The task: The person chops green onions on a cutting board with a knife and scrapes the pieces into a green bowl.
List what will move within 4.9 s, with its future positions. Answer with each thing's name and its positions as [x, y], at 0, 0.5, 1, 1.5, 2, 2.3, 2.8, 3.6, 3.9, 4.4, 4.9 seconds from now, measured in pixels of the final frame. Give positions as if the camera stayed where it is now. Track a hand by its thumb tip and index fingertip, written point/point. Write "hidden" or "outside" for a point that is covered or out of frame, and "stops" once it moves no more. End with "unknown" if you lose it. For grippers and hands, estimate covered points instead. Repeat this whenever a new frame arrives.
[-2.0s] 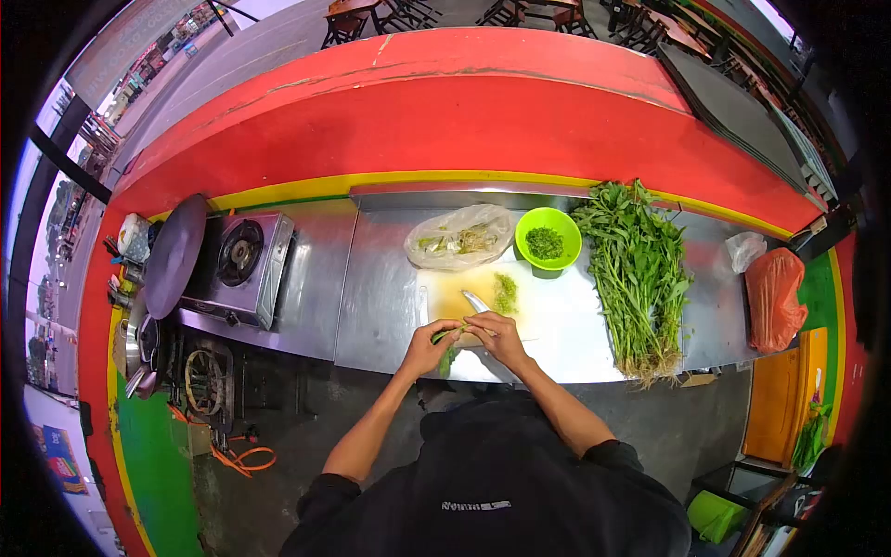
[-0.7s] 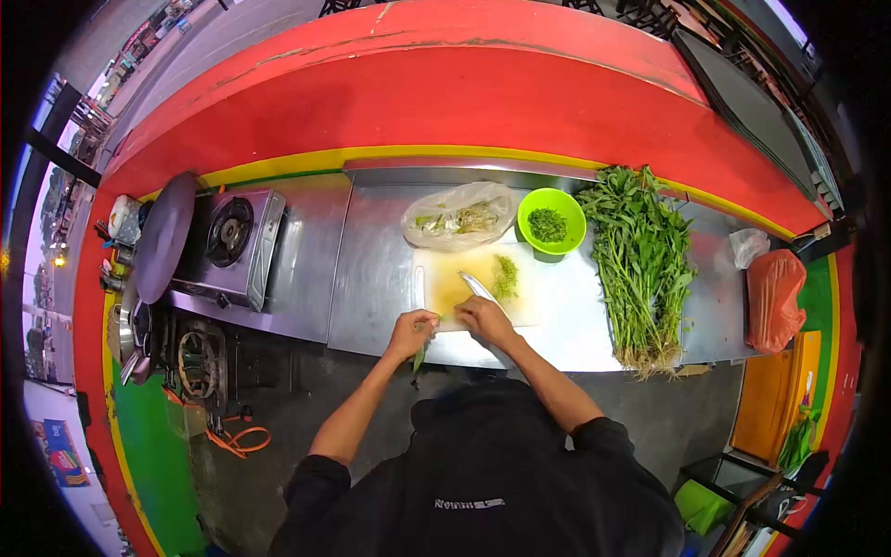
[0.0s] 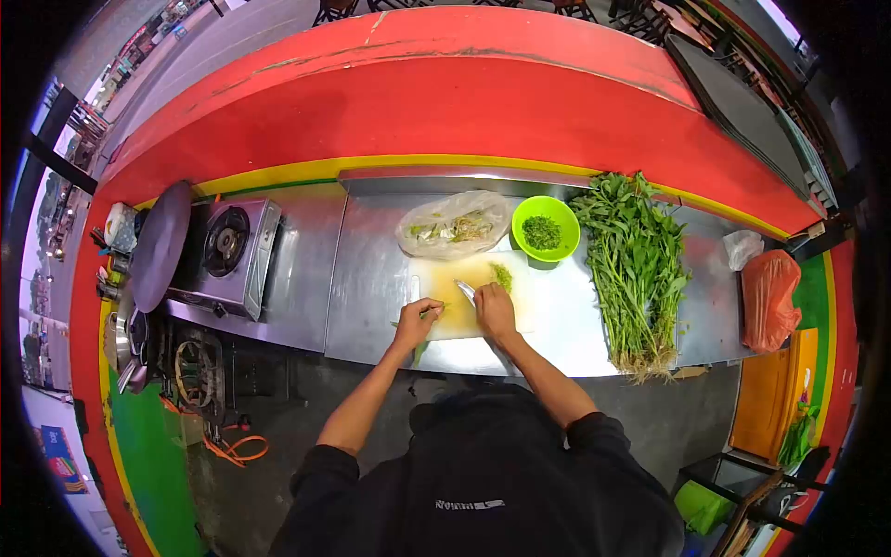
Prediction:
kitchen knife: [486, 313] [486, 313] [486, 313] [499, 322] [482, 307] [475, 300] [472, 305] [475, 296] stops
small bunch of green onions: [420, 330] [417, 330] [418, 318] [424, 313] [427, 302] stops
left hand: [440, 307]/[441, 303] [436, 304]/[437, 299] [455, 304]/[457, 300] [457, 315]/[461, 308] [452, 306]/[462, 298] [458, 302]/[467, 293] stops
right hand: [476, 294]/[477, 293] [455, 303]/[459, 300] [501, 293]/[502, 282] [504, 348]/[516, 335] [502, 346]/[510, 339] [503, 352]/[506, 335] [495, 365]/[494, 337] [488, 347]/[488, 319] [493, 353]/[494, 327] [491, 355]/[492, 328] [486, 346]/[489, 321]

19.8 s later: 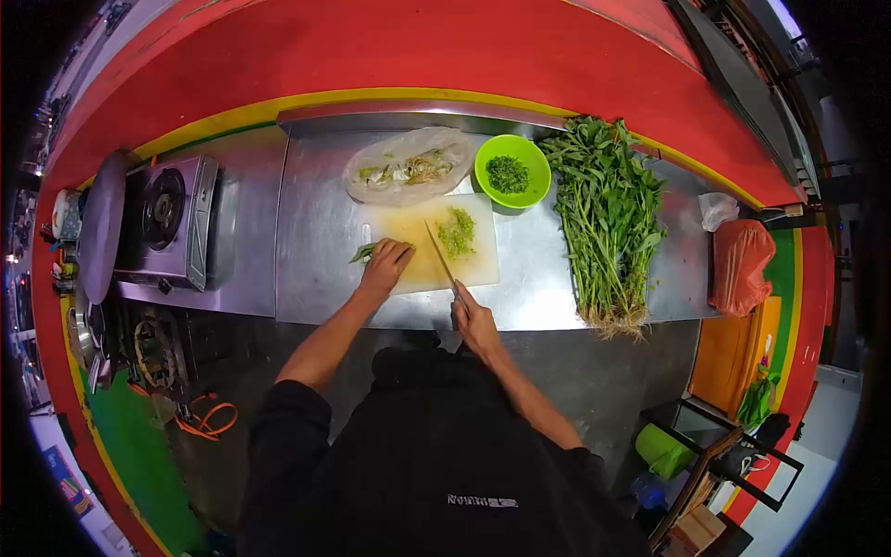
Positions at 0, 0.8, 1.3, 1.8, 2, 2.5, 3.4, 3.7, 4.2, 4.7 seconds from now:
kitchen knife: [448, 273] [444, 279] [436, 279] [434, 272] [434, 275] [428, 264] [425, 263] [430, 269] [440, 270] [431, 278]
right hand: [458, 301]/[457, 278] [454, 308]/[454, 286] [448, 313]/[445, 288] [444, 297]/[443, 273] [445, 301]/[443, 278] [437, 289]/[436, 265] [436, 288]/[435, 267] [442, 295]/[441, 273] [451, 296]/[451, 275] [442, 306]/[441, 283]

